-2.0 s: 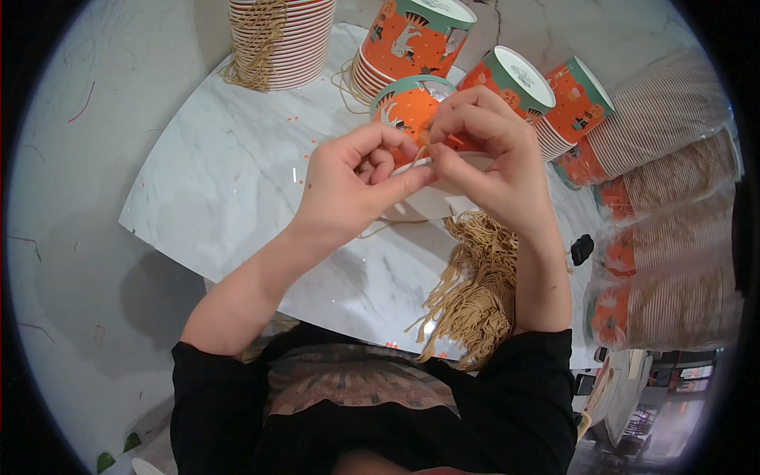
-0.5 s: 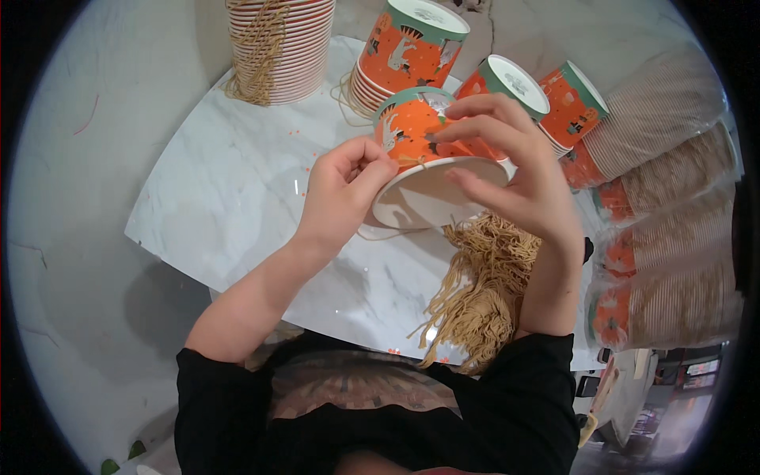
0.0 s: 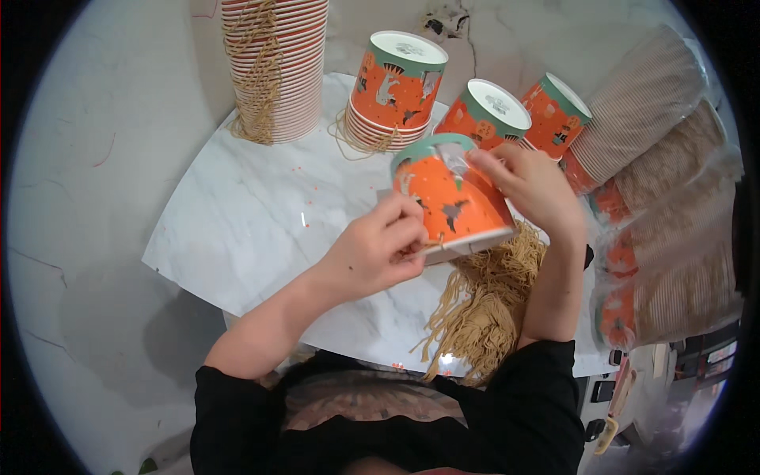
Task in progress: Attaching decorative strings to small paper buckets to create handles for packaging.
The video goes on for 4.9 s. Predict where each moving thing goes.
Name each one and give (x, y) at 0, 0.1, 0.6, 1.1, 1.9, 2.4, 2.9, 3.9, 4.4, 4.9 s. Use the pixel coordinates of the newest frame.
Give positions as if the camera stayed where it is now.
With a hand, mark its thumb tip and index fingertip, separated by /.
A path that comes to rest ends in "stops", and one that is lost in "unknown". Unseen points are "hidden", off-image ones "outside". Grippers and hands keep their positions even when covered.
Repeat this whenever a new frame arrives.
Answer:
orange paper bucket with green band: (451, 197) (456, 199) (431, 128) (394, 49) (405, 60) (404, 73) (408, 72) (414, 73) (444, 63) (444, 63)
short stack of orange buckets with string handles: (393, 100) (393, 100) (393, 100) (393, 100) (393, 100) (393, 100) (400, 119) (391, 116) stops
short stack of orange buckets without handles: (474, 133) (474, 133) (474, 133) (474, 133) (474, 133) (474, 133) (474, 133) (474, 133) (476, 151) (468, 155)
left hand: (419, 256)/(414, 247) (419, 263)/(417, 254) (399, 233)/(404, 228) (327, 99)/(365, 90) (349, 73)/(349, 80) (352, 72)/(336, 90) (394, 95)/(385, 83) (402, 136)/(343, 88) (415, 137)/(390, 91) (431, 151)/(411, 134)
right hand: (471, 153)/(501, 178) (464, 165)/(497, 174) (424, 196)/(507, 65) (433, 91)/outside (407, 68)/(438, 27) (459, 93)/(497, 54) (431, 81)/(453, 41) (464, 67)/(484, 55) (499, 105)/(508, 99) (495, 90)/(506, 89)

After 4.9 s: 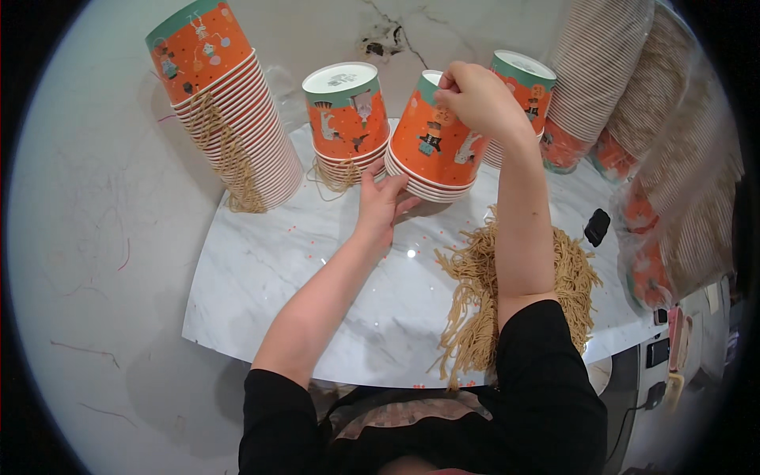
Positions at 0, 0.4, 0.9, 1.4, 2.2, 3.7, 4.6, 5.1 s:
orange paper bucket with green band: (439, 131) (438, 128) (411, 61) (381, 85) (303, 166) (288, 111) (370, 156) (383, 164)
short stack of orange buckets without handles: (432, 172) (427, 189) (428, 154) (476, 111) stops
tan string: hidden hidden hidden hidden hidden (360, 71) (354, 106) (351, 107)
left hand: (406, 175)/(387, 163) (407, 187)/(386, 176) (398, 185)/(387, 176) (322, 118)/(319, 80) (262, 162)/(256, 78) (261, 175)/(286, 100) (339, 117)/(346, 94) (333, 114)/(344, 111)
right hand: (441, 95)/(453, 89) (448, 92)/(457, 90) (503, 5)/(499, 10) (455, 29)/(449, 42) (535, 220)/(532, 214) (373, 67)/(362, 54) (352, 104)/(376, 94) (354, 103)/(366, 101)

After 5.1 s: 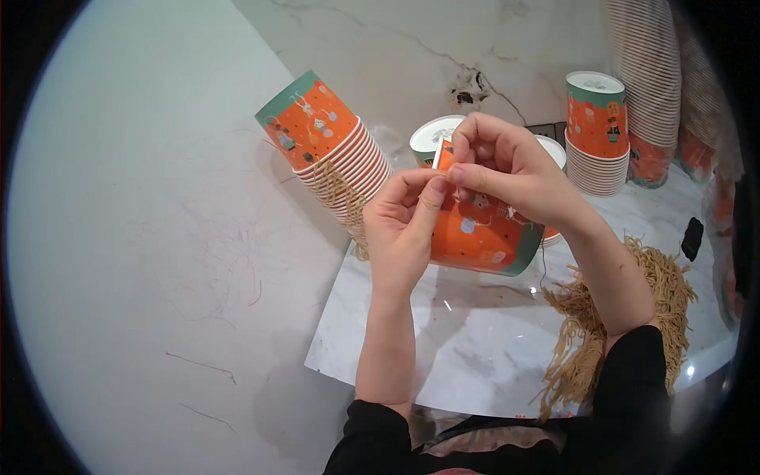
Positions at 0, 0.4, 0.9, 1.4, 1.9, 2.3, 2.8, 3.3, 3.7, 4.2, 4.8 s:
orange paper bucket with green band: (482, 221) (479, 225) (482, 224) (483, 227) (476, 200) (478, 204) (477, 207) (466, 235) (454, 254) (467, 275) (475, 297)
tan string: (451, 173) (447, 183) (452, 175) (441, 174) (468, 161) (460, 164) (455, 163) (447, 183) (449, 198) stops
left hand: (438, 180)/(447, 176) (438, 185)/(438, 161) (448, 185)/(451, 169) (429, 175)/(441, 176) (449, 211)/(434, 152) (453, 213)/(437, 153) (431, 183)/(440, 153) (439, 188)/(444, 185) (411, 193)/(409, 192) (432, 181)/(436, 179) (456, 212)/(464, 198)
right hand: (453, 172)/(462, 166) (449, 180)/(450, 177) (455, 173)/(456, 168) (452, 174)/(449, 172) (476, 153)/(476, 150) (475, 161)/(477, 152) (473, 164)/(472, 154) (466, 178)/(463, 172) (463, 181)/(468, 187) (451, 190)/(453, 196) (449, 195)/(451, 195)

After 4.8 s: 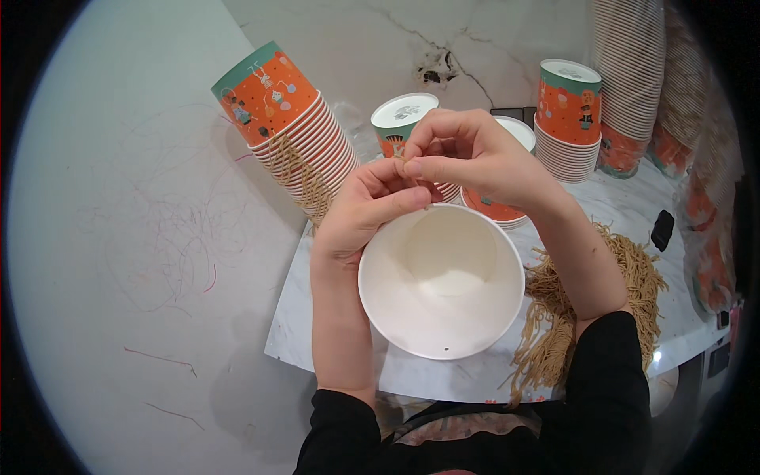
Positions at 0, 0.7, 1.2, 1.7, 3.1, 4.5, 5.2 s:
orange paper bucket with green band: (442, 279) (436, 284) (445, 285) (452, 255) (458, 257) (424, 245) (426, 253)
tan string: (408, 173) (407, 165) (411, 173) (411, 171) (428, 182) (395, 168) (395, 174)
left hand: (421, 188)/(429, 174) (392, 163)/(406, 182) (411, 189)/(420, 181) (426, 170)/(400, 128) (422, 186)/(420, 173) (387, 158)/(395, 168) (391, 175)/(395, 177)
right hand: (414, 169)/(415, 170) (429, 165)/(409, 156) (419, 156)/(419, 162) (419, 169)/(416, 164) (423, 157)/(421, 156) (406, 173)/(408, 167) (403, 171)/(404, 168)

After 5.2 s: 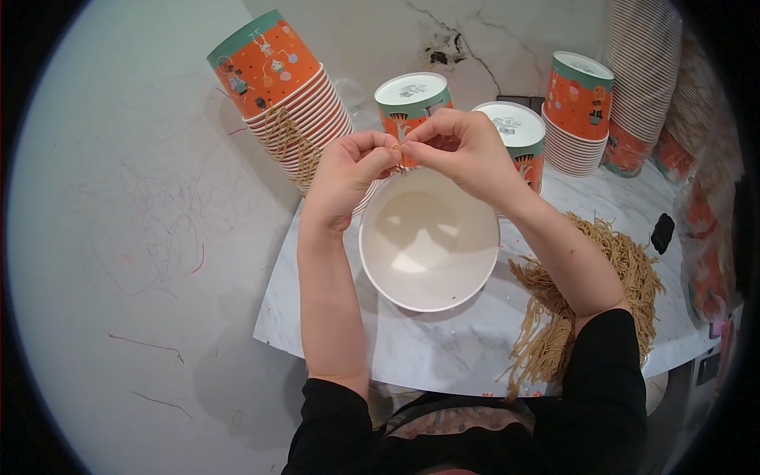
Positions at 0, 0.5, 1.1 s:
orange paper bucket with green band: (430, 237) (426, 219) (425, 226)
left hand: (396, 153)/(400, 155) (390, 138)/(401, 148) (399, 149)/(403, 150)

